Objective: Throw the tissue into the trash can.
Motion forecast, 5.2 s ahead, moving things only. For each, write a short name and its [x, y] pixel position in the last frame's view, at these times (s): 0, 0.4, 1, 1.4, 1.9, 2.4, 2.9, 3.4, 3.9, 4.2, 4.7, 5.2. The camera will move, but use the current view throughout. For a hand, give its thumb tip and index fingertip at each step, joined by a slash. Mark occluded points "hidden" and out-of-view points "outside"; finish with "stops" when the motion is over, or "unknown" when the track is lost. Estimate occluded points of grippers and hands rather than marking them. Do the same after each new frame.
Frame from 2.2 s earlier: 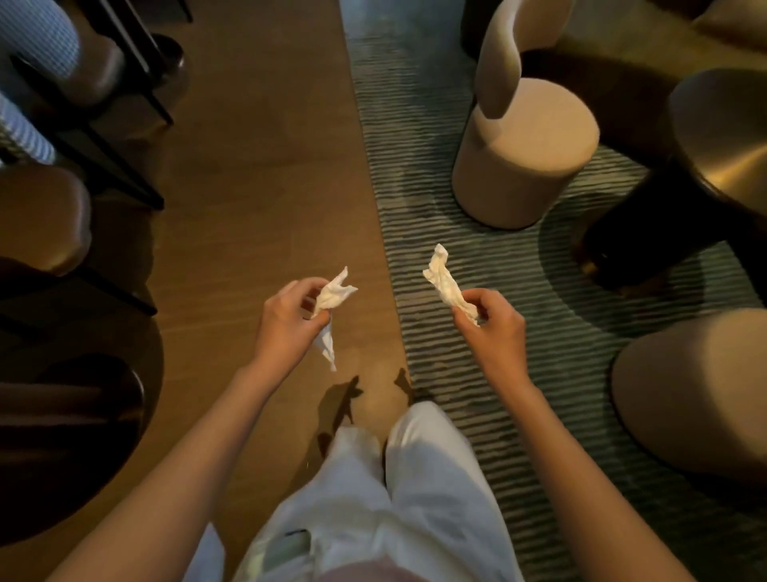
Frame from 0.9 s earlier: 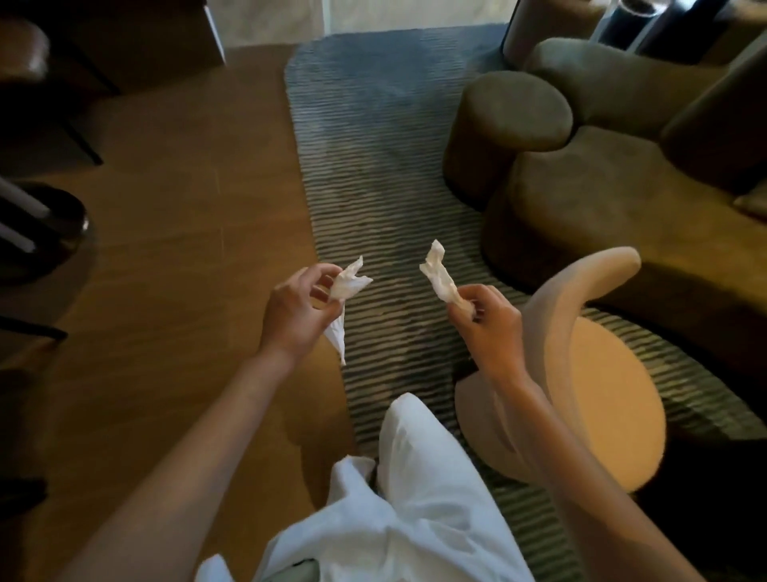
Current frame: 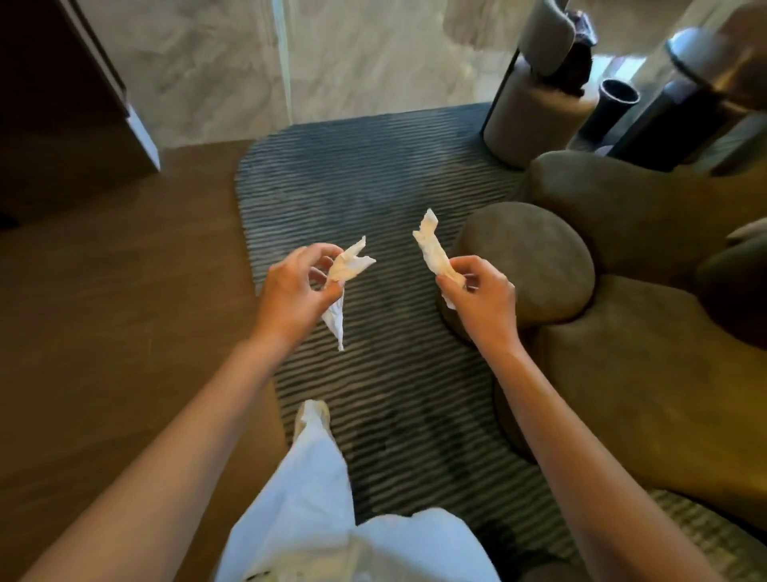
long white tissue: [343, 276] [331, 126] [391, 1] outside outside outside outside outside outside outside [667, 25] [645, 59]
twisted off-white tissue: [436, 254] [409, 133] [444, 6] outside outside outside outside outside outside outside [647, 49] hidden
left hand: [343, 285]/[346, 257] [331, 132]/[333, 113] [393, 4]/outside outside outside outside outside outside outside outside [666, 23]/[670, 28] [645, 57]/[646, 63]
right hand: [439, 275]/[443, 263] [410, 147]/[414, 141] [446, 18]/[449, 15] outside outside outside outside outside outside outside/[647, 1] [644, 45]/[642, 49] [632, 53]/[630, 58]

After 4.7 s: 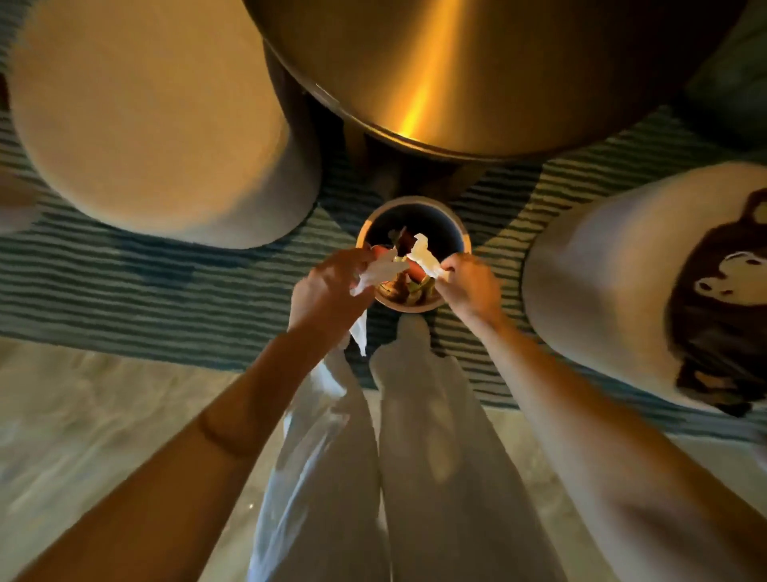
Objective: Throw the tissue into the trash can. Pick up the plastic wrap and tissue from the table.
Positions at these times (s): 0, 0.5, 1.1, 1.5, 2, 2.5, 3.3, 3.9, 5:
long white tissue: [374, 275] [406, 250] hidden hidden hidden hidden hidden hidden hidden
left hand: [369, 285]/[373, 256] [405, 254]/[410, 236] [423, 267]/[441, 234] [477, 386]/[499, 329] outside outside outside outside outside
right hand: [438, 274]/[441, 266] [442, 287]/[454, 275] [466, 290]/[476, 282] [543, 459]/[568, 434] outside outside outside outside outside

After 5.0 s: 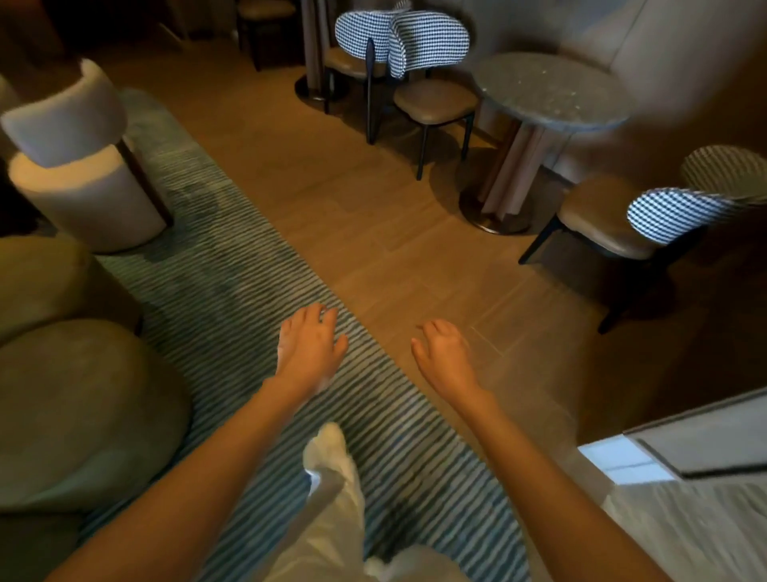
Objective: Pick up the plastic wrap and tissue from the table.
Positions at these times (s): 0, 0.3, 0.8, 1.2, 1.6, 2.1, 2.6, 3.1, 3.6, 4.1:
left hand: [346, 333]/[333, 309] [337, 204]/[327, 192] [357, 109]/[349, 100] [346, 62]/[336, 57] [322, 10]/[312, 4] outside outside outside outside outside
right hand: [416, 339]/[420, 325] [397, 205]/[402, 198] [401, 121]/[404, 119] [388, 59]/[389, 59] [355, 3]/[355, 2] outside outside outside outside outside

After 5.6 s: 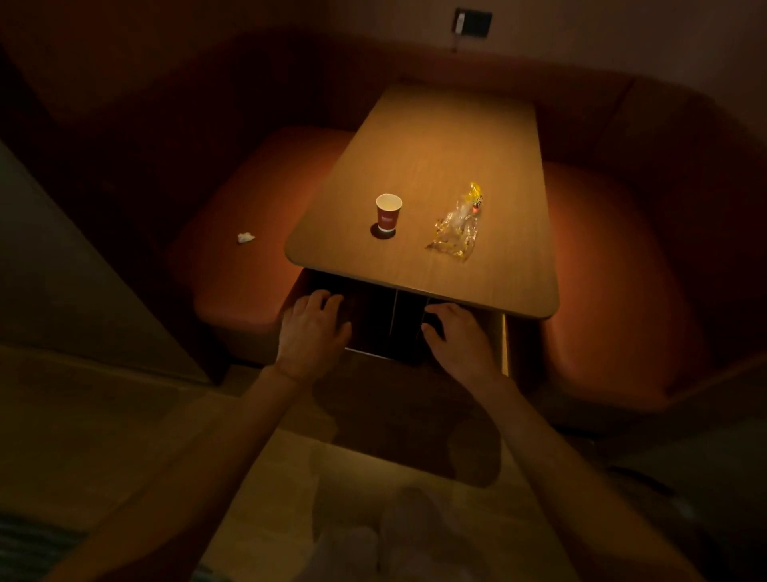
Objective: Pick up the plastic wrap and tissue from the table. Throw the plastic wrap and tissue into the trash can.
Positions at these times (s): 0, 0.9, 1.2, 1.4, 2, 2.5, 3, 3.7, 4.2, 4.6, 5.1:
clear and yellow plastic wrap: [459, 226] [458, 212] [457, 217] [454, 211] [383, 117] [268, 152] [267, 211] [265, 209] [246, 188] [209, 235] outside
small crumpled white tissue: [246, 238] [246, 238] [246, 238] [246, 238] [246, 238] [246, 238] [246, 235] [244, 245] [210, 233] [165, 307] outside
left hand: [346, 324]/[337, 295] [375, 215]/[367, 204] [367, 205]/[360, 195] [367, 202]/[360, 191] [315, 174]/[304, 164] [242, 189]/[230, 180] [250, 233]/[245, 223] [242, 233]/[241, 230] [215, 217]/[209, 209] [174, 282]/[156, 275] outside
right hand: [424, 323]/[429, 305] [445, 215]/[479, 209] [454, 219]/[471, 215] [461, 212]/[470, 203] [392, 128]/[397, 107] [273, 152]/[276, 137] [268, 204]/[272, 194] [263, 202]/[269, 194] [252, 180]/[251, 168] [215, 227]/[207, 211] outside

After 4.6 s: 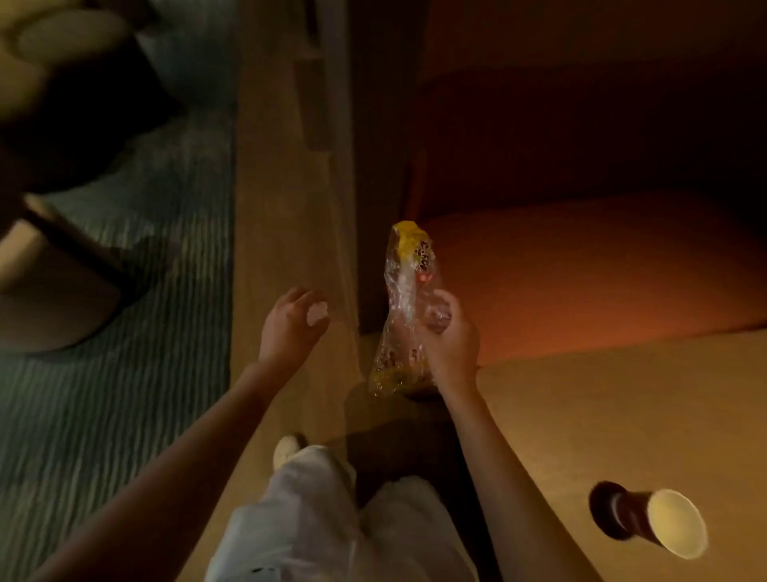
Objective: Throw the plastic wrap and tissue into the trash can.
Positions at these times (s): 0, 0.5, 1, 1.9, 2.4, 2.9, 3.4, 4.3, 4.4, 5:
clear and yellow plastic wrap: [405, 310] [61, 332] outside outside outside hidden hidden hidden hidden hidden
small crumpled white tissue: [316, 313] outside outside outside outside hidden hidden hidden hidden hidden
left hand: [327, 317]/[326, 295] outside outside outside outside unknown
right hand: [412, 316]/[429, 291] [68, 339]/[77, 306] outside outside outside unknown

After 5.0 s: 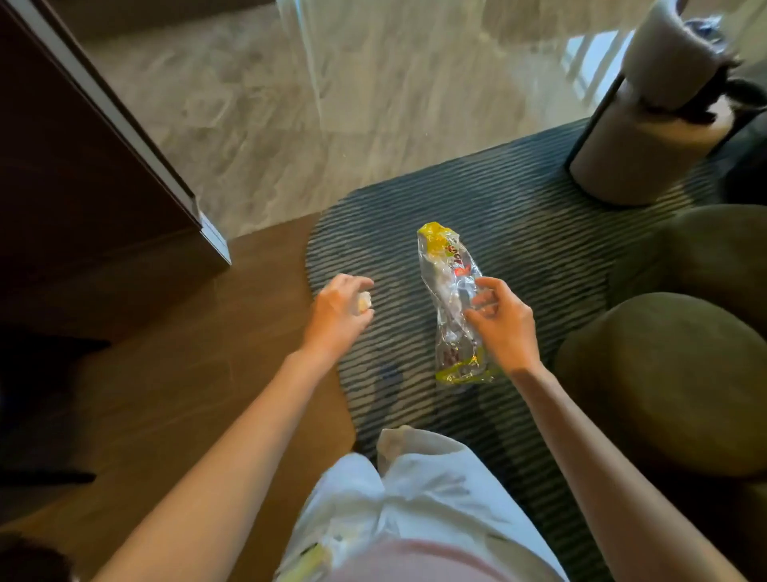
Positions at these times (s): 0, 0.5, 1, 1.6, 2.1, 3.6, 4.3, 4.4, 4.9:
clear and yellow plastic wrap: [454, 305] [459, 169] [500, 86] [560, 2] outside [739, 87] stops
small crumpled white tissue: [363, 301] [379, 145] [438, 53] outside outside [758, 76] hidden hidden hidden
left hand: [370, 310]/[371, 285] [383, 152]/[384, 136] [441, 57]/[444, 48] outside outside [756, 75]/[766, 78] outside outside outside
right hand: [462, 307]/[473, 280] [460, 151]/[472, 133] [502, 59]/[516, 47] outside outside [754, 72]/[762, 78] outside outside outside

